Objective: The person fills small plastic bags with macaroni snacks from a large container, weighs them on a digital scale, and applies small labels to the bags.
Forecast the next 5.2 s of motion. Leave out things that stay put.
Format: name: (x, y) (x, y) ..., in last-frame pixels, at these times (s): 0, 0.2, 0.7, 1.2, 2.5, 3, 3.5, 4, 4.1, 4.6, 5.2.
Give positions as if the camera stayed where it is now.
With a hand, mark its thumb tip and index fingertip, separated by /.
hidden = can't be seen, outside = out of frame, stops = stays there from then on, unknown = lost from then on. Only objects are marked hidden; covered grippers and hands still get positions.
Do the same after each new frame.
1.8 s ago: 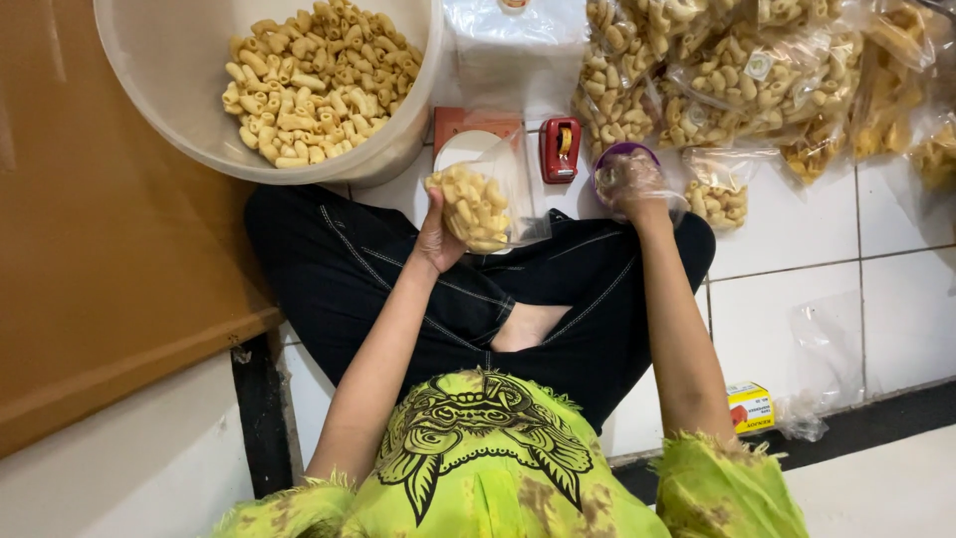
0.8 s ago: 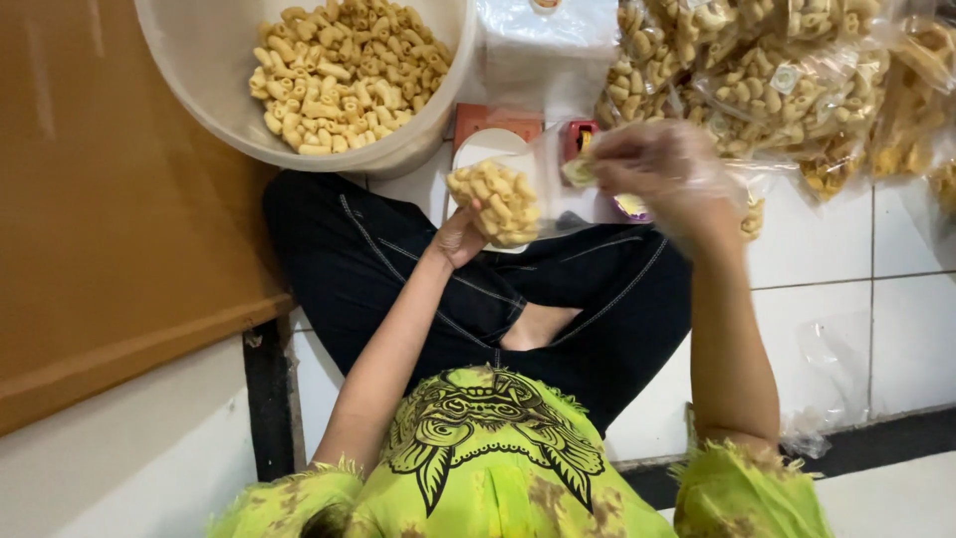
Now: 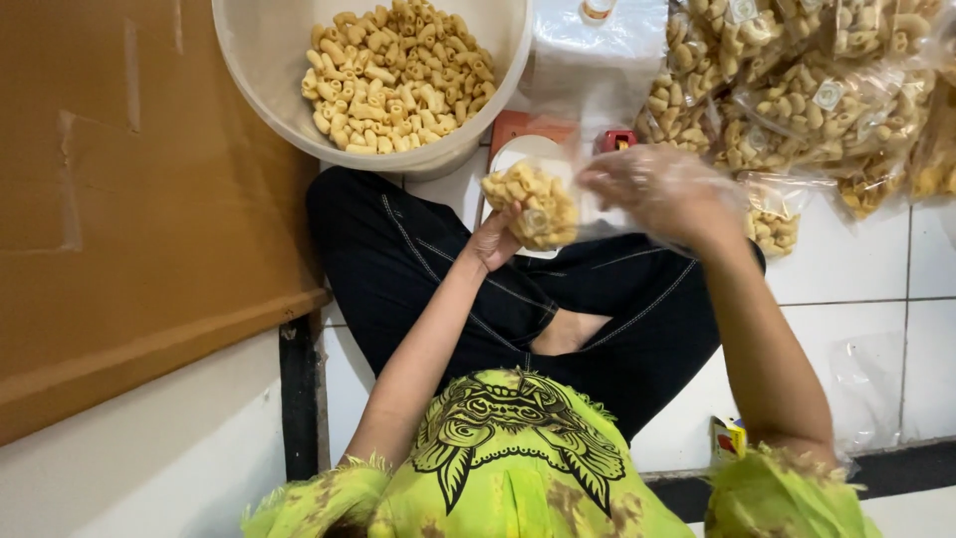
small clear bag of macaroni snacks: (538, 205) (533, 199) (571, 211) (552, 229) (538, 214) (534, 212) (536, 213) (531, 214) (530, 214) (529, 218) (531, 210)
small white label with round logo: (535, 221) (530, 220) (581, 221) (562, 236) (549, 218) (547, 214) (548, 214) (541, 215) (539, 215) stops
left hand: (521, 201)/(532, 179) (507, 198)/(532, 180) (478, 187)/(480, 179) (483, 159)/(486, 159) (540, 172)/(532, 152) (541, 170)/(539, 159) (522, 157)/(517, 150) (517, 176)/(513, 170) (516, 175)/(511, 168) (534, 169)/(528, 164) (527, 160)/(524, 157)
right hand: (576, 181)/(582, 176) (711, 176)/(675, 176) (629, 182)/(628, 176) (582, 195)/(584, 184) (593, 155)/(588, 148) (562, 183)/(566, 154) (570, 184)/(574, 169) (576, 185)/(579, 172) (580, 183)/(583, 171) (551, 188)/(557, 171) (570, 176)/(578, 158)

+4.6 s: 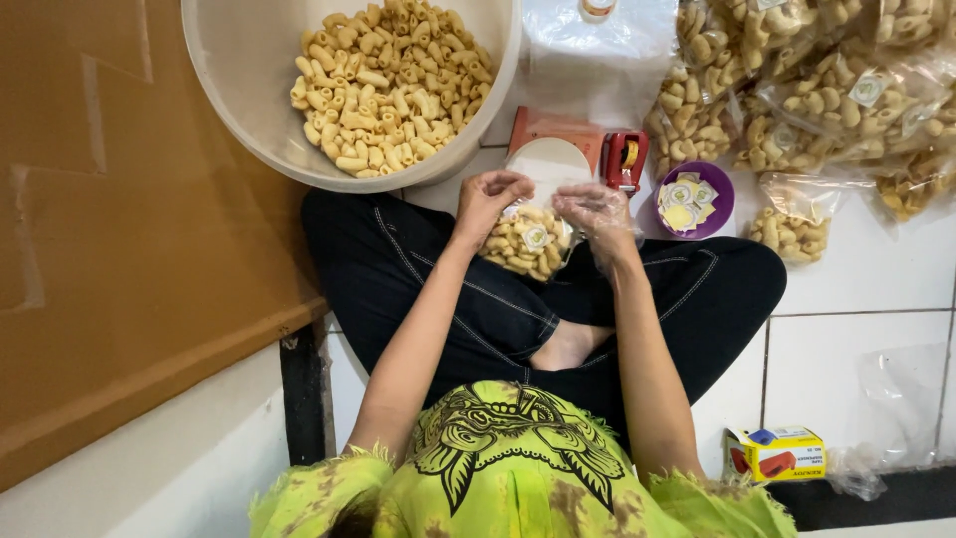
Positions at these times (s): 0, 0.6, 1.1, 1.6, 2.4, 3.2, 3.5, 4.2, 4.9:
small clear bag of macaroni snacks: (530, 235) (532, 228) (535, 228) (536, 228) (530, 230) (532, 235) (527, 232) (554, 237) (549, 236)
small white label with round logo: (535, 236) (533, 232) (538, 236) (541, 232) (536, 238) (542, 244) (536, 241) (566, 242) (563, 239)
left hand: (535, 184)/(530, 177) (527, 176)/(525, 170) (545, 205)/(534, 178) (511, 170)/(517, 168) (506, 151)/(515, 159) (525, 187)/(519, 172) (510, 174)/(509, 174) (511, 183)/(516, 181) (519, 172)/(527, 165)
right hand: (552, 204)/(560, 184) (572, 193)/(582, 173) (607, 186)/(606, 169) (615, 189)/(613, 186) (583, 183)/(582, 174) (522, 168)/(529, 164) (593, 135)/(592, 127) (582, 174)/(588, 165) (593, 186)/(596, 172)

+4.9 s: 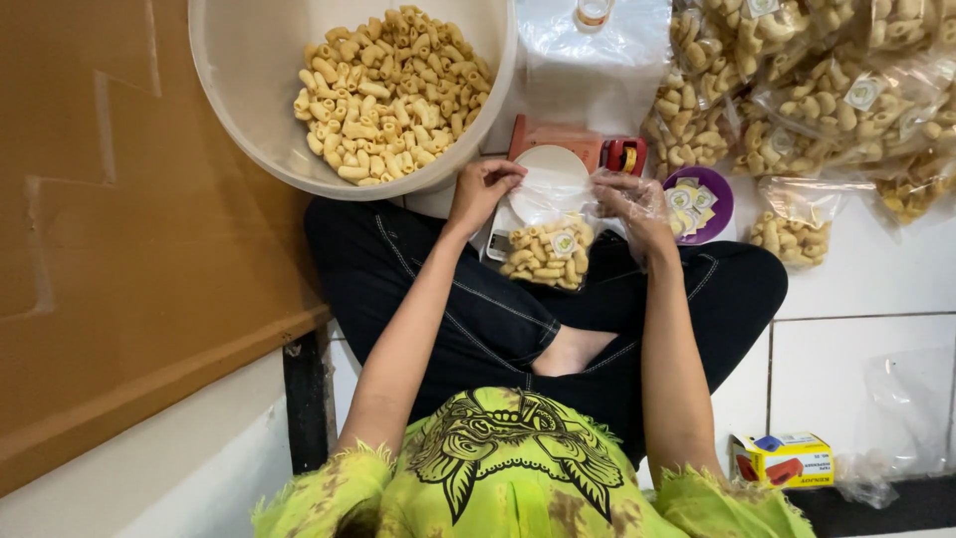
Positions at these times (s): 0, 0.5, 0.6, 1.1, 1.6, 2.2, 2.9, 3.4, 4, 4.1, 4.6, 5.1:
left hand: (519, 176)/(527, 169) (514, 177)/(522, 172) (511, 178)/(520, 176) (509, 174)/(515, 181) (519, 182)/(516, 168) (517, 191)/(518, 196) (522, 192)/(515, 184) (517, 193)/(521, 195) (519, 198)/(518, 203) (512, 198)/(512, 202) (534, 198)/(518, 195) (575, 215)/(566, 213)
right hand: (592, 188)/(595, 175) (585, 193)/(587, 181) (579, 197)/(581, 186) (595, 187)/(582, 182) (579, 191)/(584, 177) (593, 202)/(588, 195) (582, 201)/(589, 188) (590, 208)/(590, 204) (592, 214)/(584, 211) (597, 215)/(588, 216) (580, 211)/(589, 198) (578, 215)/(583, 207)

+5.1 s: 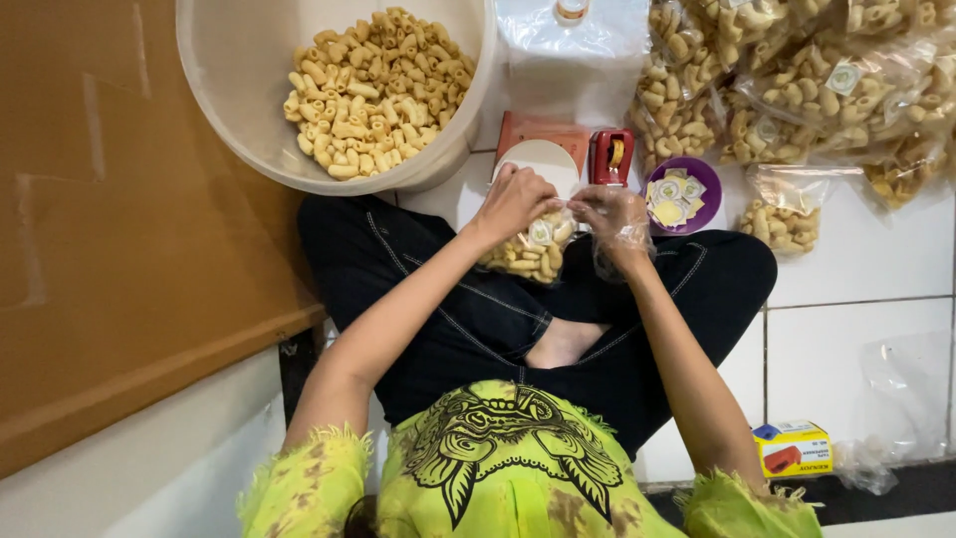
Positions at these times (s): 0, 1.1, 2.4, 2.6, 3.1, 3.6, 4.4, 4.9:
small clear bag of macaroni snacks: (530, 244) (527, 238) (534, 248) (533, 250) (550, 251) (654, 217) (695, 210) (695, 210)
small white label with round logo: (541, 232) (536, 242) (538, 264) (537, 266) hidden hidden (668, 238) (669, 239)
left hand: (561, 207)/(552, 206) (517, 195)/(511, 193) (548, 217)/(537, 216) (545, 218)/(536, 217) (543, 215)/(533, 214) (579, 191)/(586, 186) (612, 167)/(610, 173) (620, 170)/(617, 174)
right hand: (563, 207)/(567, 199) (567, 208)/(568, 206) (563, 232)/(571, 189) (549, 227)/(548, 211) (579, 244)/(579, 232) (702, 215)/(713, 216) (759, 223)/(758, 225) (760, 222)/(758, 224)

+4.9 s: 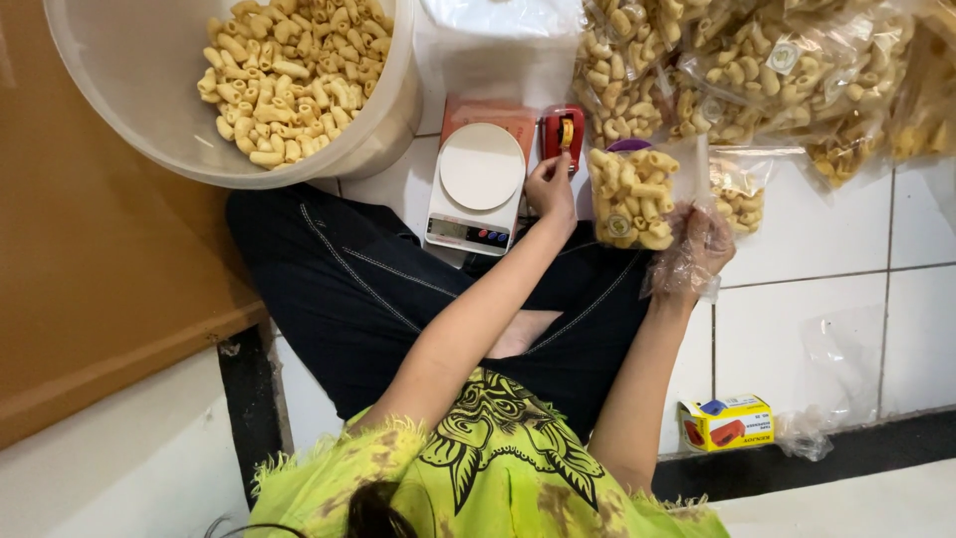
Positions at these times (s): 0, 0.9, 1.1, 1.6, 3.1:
small clear bag of macaroni snacks: (642, 196) (644, 197) (644, 198) (644, 197) (477, 246)
left hand: (573, 153)/(570, 158) (573, 170)/(566, 175) (571, 172)/(565, 176) (573, 172)/(566, 178) (412, 234)/(440, 225)
right hand: (704, 208)/(703, 210) (704, 209)/(703, 212) (706, 210)/(704, 214) (707, 210)/(703, 216) (491, 206)/(495, 202)

